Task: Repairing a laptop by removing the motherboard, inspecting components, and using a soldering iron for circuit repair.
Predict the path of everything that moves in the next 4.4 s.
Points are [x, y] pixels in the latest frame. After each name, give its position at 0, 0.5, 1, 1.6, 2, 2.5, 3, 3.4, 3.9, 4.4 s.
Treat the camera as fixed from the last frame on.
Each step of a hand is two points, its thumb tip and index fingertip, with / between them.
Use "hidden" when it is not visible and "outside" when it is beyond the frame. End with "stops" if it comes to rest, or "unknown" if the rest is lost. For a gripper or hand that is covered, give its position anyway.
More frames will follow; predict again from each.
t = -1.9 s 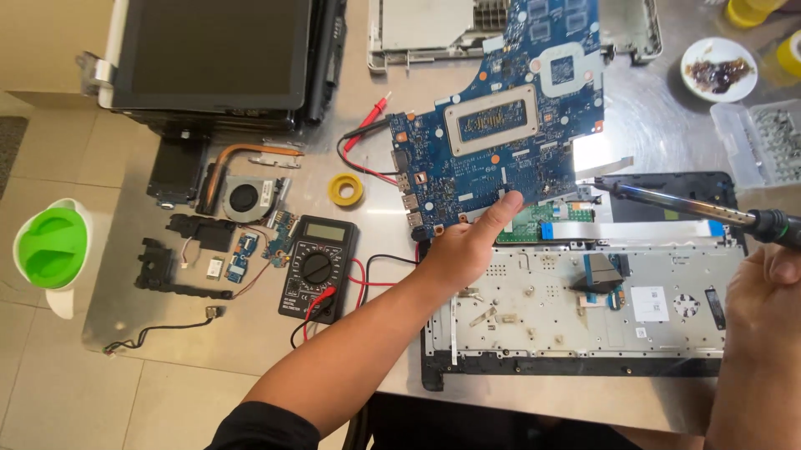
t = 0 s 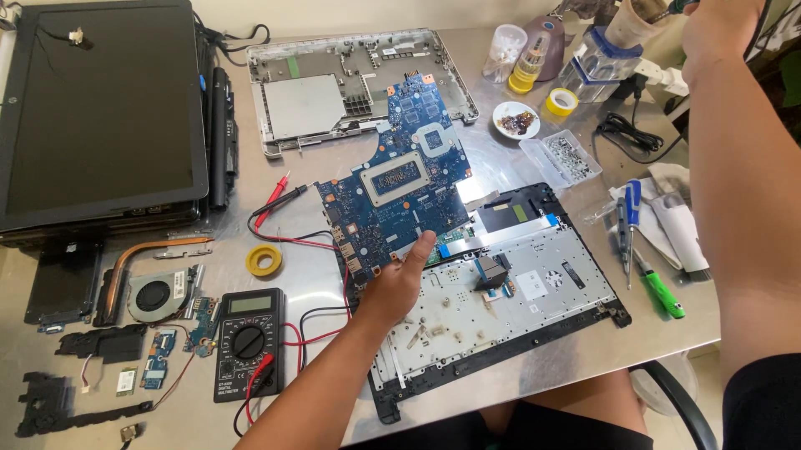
blue laptop motherboard: [398, 185] [401, 180] [398, 181] [396, 182] [392, 182] [372, 179] [372, 180] [375, 180] [384, 191] [382, 195]
gray double-ended metal pry tool: [623, 234] [623, 234] [623, 234] [614, 216] [569, 209] [466, 194] [475, 173] [484, 184] [472, 199] [462, 224]
left hand: [429, 233]/[396, 285] [426, 229]/[441, 242] [430, 231]/[430, 246] [422, 231]/[439, 231] [419, 235]/[434, 241] [410, 223]/[426, 222] [410, 222]/[426, 232] [414, 223]/[427, 231] [429, 228]/[435, 238] [437, 234]/[441, 221]

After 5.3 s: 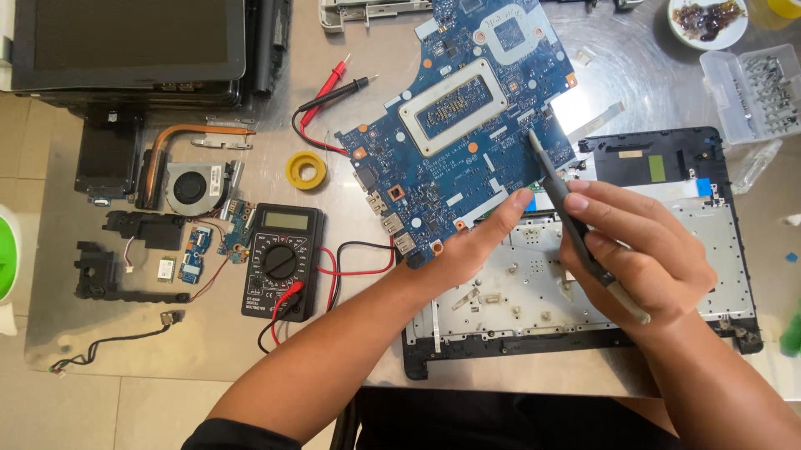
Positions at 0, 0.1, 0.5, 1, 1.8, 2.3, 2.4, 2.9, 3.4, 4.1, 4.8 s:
blue laptop motherboard: [459, 119] [459, 118] [450, 110] [452, 110] [466, 116] [463, 115] [462, 114] [455, 104] [452, 103] [454, 102] [459, 102]
gray double-ended metal pry tool: [574, 225] [572, 225] [593, 234] [578, 243] [602, 240] [604, 239] [611, 234] [610, 234] [616, 233] [609, 237] [613, 241]
left hand: [530, 199]/[529, 178] [531, 204]/[528, 185] [511, 196]/[516, 168] [513, 179]/[513, 145] [513, 187]/[512, 146] [513, 186]/[515, 150] [511, 180]/[517, 164] [510, 176]/[519, 156] [514, 176]/[520, 154] [514, 179]/[522, 158] [515, 178]/[527, 173]
right hand: [553, 240]/[600, 253] [554, 247]/[600, 255] [566, 235]/[620, 249] [552, 249]/[608, 267] [576, 242]/[634, 258] [576, 241]/[632, 251] [586, 235]/[639, 250] [588, 235]/[643, 250] [590, 234]/[639, 241] [589, 242]/[637, 249] [588, 238]/[639, 250]

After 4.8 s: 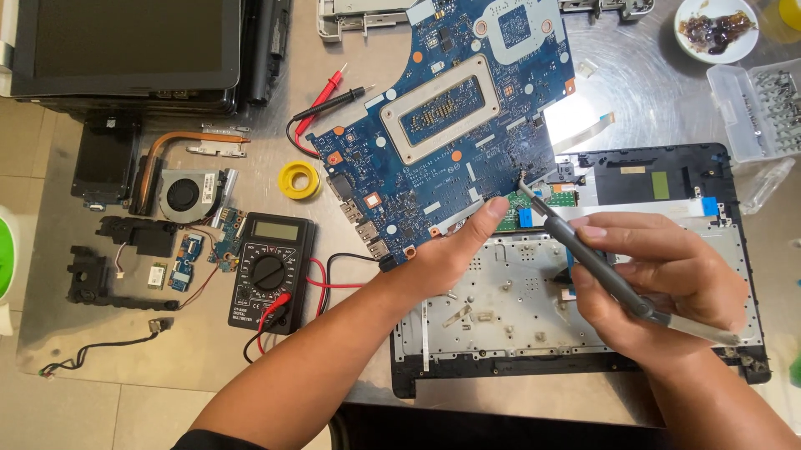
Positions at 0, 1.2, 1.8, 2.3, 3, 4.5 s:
blue laptop motherboard: [447, 120] [449, 122] [454, 124] [458, 126] [460, 127] [469, 131]
gray double-ended metal pry tool: [602, 270] [627, 265] [672, 198] [676, 215] [680, 227] [682, 232]
left hand: [502, 200]/[518, 193] [492, 248]/[510, 211] [492, 226]/[510, 206] [491, 235]/[511, 215] [499, 227]/[511, 195] [512, 223]/[520, 190]
right hand: [576, 265]/[628, 281] [602, 273]/[670, 268] [676, 200]/[700, 210] [674, 221]/[716, 208] [663, 223]/[713, 214] [663, 224]/[711, 212]

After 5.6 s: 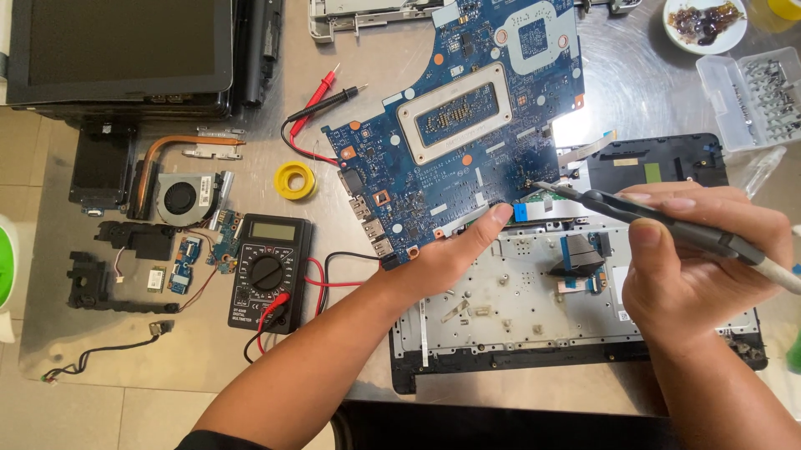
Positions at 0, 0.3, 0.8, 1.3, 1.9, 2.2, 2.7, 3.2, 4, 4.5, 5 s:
blue laptop motherboard: [461, 124] [467, 125] [451, 127] [437, 128] [429, 130] [430, 131] [425, 128] stops
gray double-ended metal pry tool: [670, 225] [679, 218] [581, 226] [580, 218] [557, 220] [559, 223] [553, 219] [551, 221] [552, 217] [546, 229] [551, 223]
left hand: [504, 214]/[510, 183] [495, 219]/[510, 208] [491, 219]/[510, 198] [493, 218]/[509, 199] [501, 204]/[505, 185] [503, 212]/[500, 184] [499, 202]/[496, 177] [485, 229]/[500, 191] [494, 208]/[495, 179] [496, 206]/[493, 168] [485, 208]/[495, 186]
right hand: [648, 219]/[690, 206] [680, 227]/[713, 202] [578, 218]/[573, 226] [571, 227]/[591, 212] [562, 242]/[568, 221] [564, 244]/[567, 226] [556, 244]/[560, 227] [554, 245]/[557, 228] [555, 240]/[555, 225] [546, 248]/[543, 235] [554, 243]/[551, 230]

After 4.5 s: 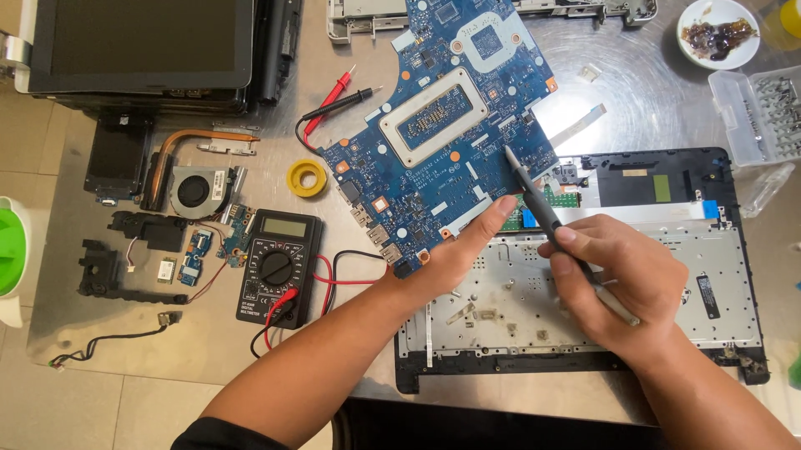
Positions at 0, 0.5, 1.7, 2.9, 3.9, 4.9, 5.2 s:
blue laptop motherboard: [441, 129] [440, 129] [439, 127] [435, 116] [436, 96] [444, 100] [584, 159]
gray double-ended metal pry tool: [559, 234] [564, 228] [569, 221] [620, 188] [570, 206] [622, 201] [676, 201]
left hand: [511, 209]/[508, 172] [499, 211]/[508, 190] [501, 211]/[511, 186] [487, 185]/[499, 182] [486, 173]/[525, 173] [475, 177]/[487, 164] [519, 209]/[518, 159]
right hand: [559, 253]/[557, 240] [567, 248]/[565, 236] [571, 242]/[573, 230] [655, 212]/[641, 189] [613, 197]/[575, 197] [626, 200]/[622, 188] [729, 220]/[688, 207]

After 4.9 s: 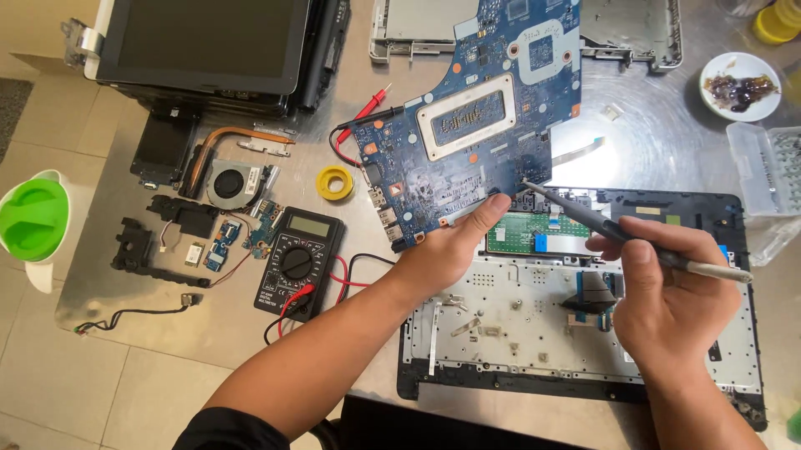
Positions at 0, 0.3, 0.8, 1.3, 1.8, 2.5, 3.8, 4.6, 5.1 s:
blue laptop motherboard: [472, 127] [598, 196] [602, 205] [602, 206] [624, 197] [559, 143] [518, 164] [529, 167] [517, 160]
gray double-ended metal pry tool: [632, 239] [682, 244] [685, 242] [687, 239] [707, 235] [739, 264] [670, 276] [667, 282] [654, 301]
left hand: [494, 201]/[506, 190] [533, 235]/[537, 189] [534, 233]/[575, 226] [509, 234]/[571, 204] [482, 241]/[536, 164] [482, 197]/[495, 185] [515, 263]/[522, 246] [526, 253]/[538, 252] [506, 270]/[524, 245]
right hand: [636, 238]/[633, 226] [731, 267]/[694, 251] [625, 256]/[675, 225] [636, 254]/[676, 221] [659, 240]/[699, 215] [709, 293]/[744, 272] [710, 276]/[685, 264] [709, 282]/[680, 271] [669, 302]/[709, 320]

